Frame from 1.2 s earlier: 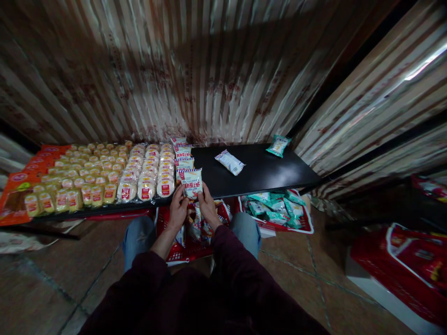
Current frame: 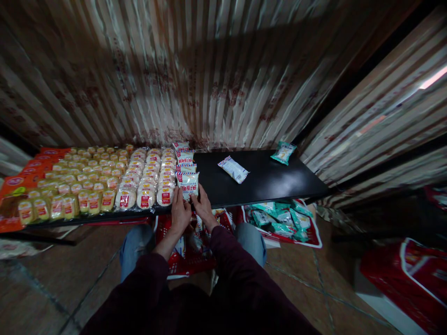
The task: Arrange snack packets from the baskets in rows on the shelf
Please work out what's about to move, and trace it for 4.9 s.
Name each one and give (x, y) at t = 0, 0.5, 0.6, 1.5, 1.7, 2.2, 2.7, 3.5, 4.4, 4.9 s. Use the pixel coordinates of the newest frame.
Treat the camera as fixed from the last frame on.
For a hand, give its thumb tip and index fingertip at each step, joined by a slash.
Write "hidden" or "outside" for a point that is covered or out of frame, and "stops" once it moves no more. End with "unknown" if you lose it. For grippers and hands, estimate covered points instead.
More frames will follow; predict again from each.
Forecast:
left hand: (186, 202)/(185, 187) (187, 202)/(185, 187) (187, 201)/(185, 187) (187, 211)/(189, 194) (188, 209)/(189, 193) (188, 206)/(189, 191) (189, 206)/(189, 190) (187, 214)/(188, 199) unknown

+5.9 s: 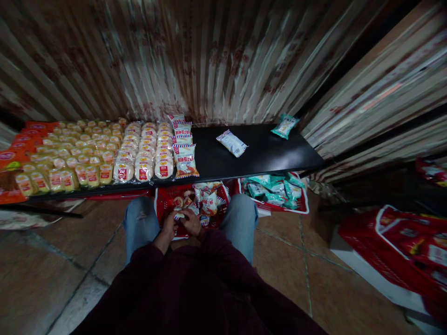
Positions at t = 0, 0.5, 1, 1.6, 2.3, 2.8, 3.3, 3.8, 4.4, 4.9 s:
white and orange snack packet with striped ends: (181, 215) (182, 209) (184, 208) (184, 207) (192, 198) (191, 197) (197, 200) (206, 198) (209, 195) (200, 199)
left hand: (177, 212)/(178, 212) (176, 213)/(175, 208) (176, 212)/(176, 205) (176, 205)/(179, 202) (173, 193)/(177, 195) (182, 192)/(181, 191) (191, 189)/(191, 187) (198, 187)/(197, 183) (208, 204)/(207, 193) (207, 204)/(200, 195)
right hand: (182, 220)/(177, 214) (189, 212)/(189, 201) (196, 205)/(197, 197) (197, 202)/(196, 202) (200, 208)/(201, 207) (197, 211)/(195, 211) (202, 207)/(198, 203) (211, 202)/(207, 199) (218, 201)/(211, 195) (213, 204)/(208, 200)

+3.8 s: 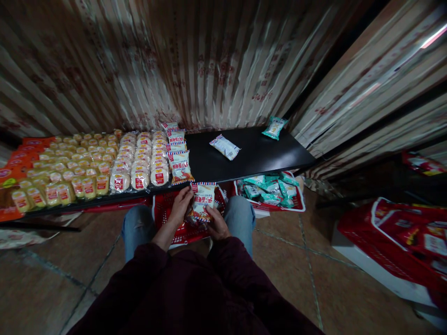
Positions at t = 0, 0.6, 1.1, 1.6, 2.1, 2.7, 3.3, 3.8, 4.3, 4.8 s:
white and orange snack packet with striped ends: (202, 202) (205, 199) (196, 203) (194, 209) (194, 211) (195, 212) (199, 209) (203, 207) (204, 205) (208, 203)
left hand: (193, 192)/(192, 188) (204, 208)/(202, 197) (203, 209)/(196, 199) (194, 209)/(195, 203) (190, 209)/(197, 205) (189, 210)/(197, 207) (192, 208)/(198, 208) (190, 210)/(195, 205) (195, 211)/(199, 206) (197, 208)/(202, 206)

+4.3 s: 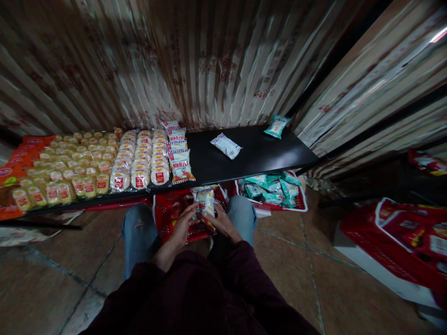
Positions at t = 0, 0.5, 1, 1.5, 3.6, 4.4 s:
white and orange snack packet with striped ends: (205, 205) (209, 202) (214, 182) (210, 159) (200, 128) (196, 124)
left hand: (195, 211)/(200, 205) (198, 208)/(202, 206) (207, 193)/(209, 187) (207, 173)/(209, 164) (206, 131)/(205, 130) (200, 128)/(200, 129)
right hand: (204, 214)/(206, 204) (210, 210)/(211, 199) (217, 190)/(216, 181) (213, 165)/(213, 160) (203, 134)/(205, 130) (200, 130)/(202, 125)

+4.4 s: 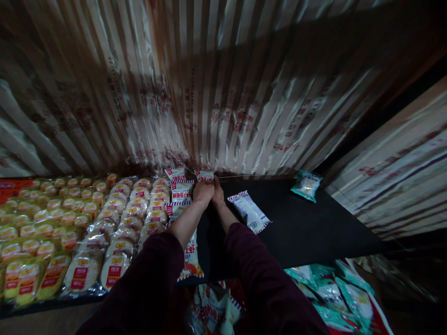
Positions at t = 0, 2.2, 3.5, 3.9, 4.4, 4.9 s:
left hand: (210, 185)/(210, 184) (209, 193)/(212, 192) (190, 260)/(189, 234) (188, 255)/(188, 232) stops

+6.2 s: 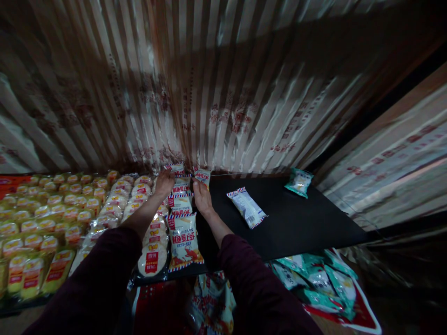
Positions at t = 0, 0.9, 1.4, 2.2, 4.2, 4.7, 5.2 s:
white and orange snack packet with striped ends: hidden hidden hidden hidden (184, 316) (184, 327) (183, 329)
left hand: (171, 173)/(174, 171) (179, 181)/(181, 176) (179, 183)/(181, 175) (203, 224)/(208, 214) outside/(182, 317) outside/(181, 318) (181, 328)/(179, 312)
right hand: (196, 182)/(192, 178) (204, 187)/(200, 176) (204, 188)/(201, 177) (205, 211)/(201, 204) unknown

